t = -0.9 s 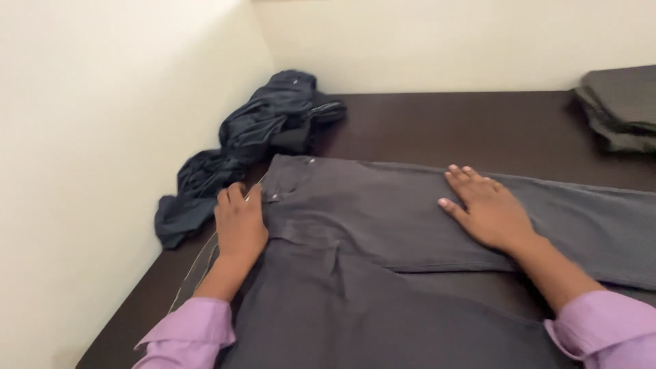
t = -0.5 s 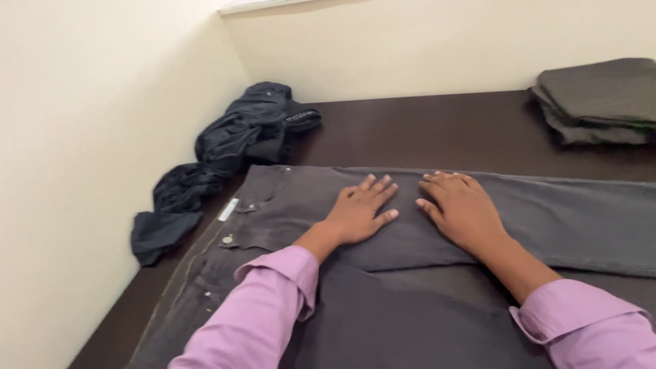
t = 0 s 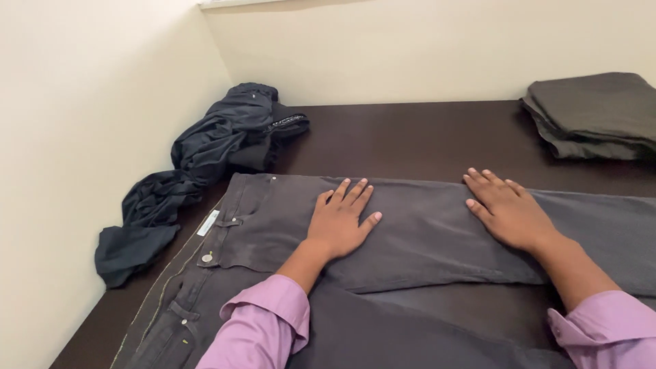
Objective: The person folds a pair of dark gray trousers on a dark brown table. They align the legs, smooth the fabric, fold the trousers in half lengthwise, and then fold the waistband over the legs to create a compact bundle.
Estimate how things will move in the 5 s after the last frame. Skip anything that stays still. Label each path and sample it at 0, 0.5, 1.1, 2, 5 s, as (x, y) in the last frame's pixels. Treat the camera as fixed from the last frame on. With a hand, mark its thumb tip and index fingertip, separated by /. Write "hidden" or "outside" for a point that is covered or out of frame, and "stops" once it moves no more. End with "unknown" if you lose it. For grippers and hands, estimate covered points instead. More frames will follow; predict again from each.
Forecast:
left hand: (378, 216)/(367, 186) (372, 215)/(363, 186) (362, 214)/(364, 187) stops
right hand: (471, 203)/(466, 179) (503, 189)/(523, 162) (364, 262)/(367, 219) (635, 211)/outside (602, 333)/(622, 268)

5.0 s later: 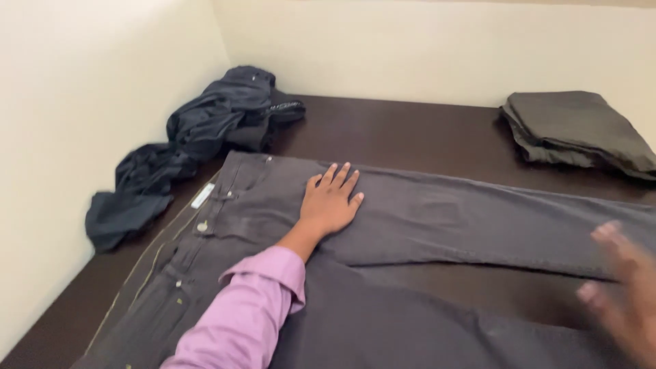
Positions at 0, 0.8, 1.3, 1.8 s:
dark gray trousers: (354, 261) (382, 290) (360, 280) (359, 275)
left hand: (361, 195)/(354, 171) (389, 340)/(400, 295) outside/(377, 342) outside/(294, 337)
right hand: (556, 303)/(577, 248) outside/(562, 347) outside/(568, 342) outside/(631, 343)

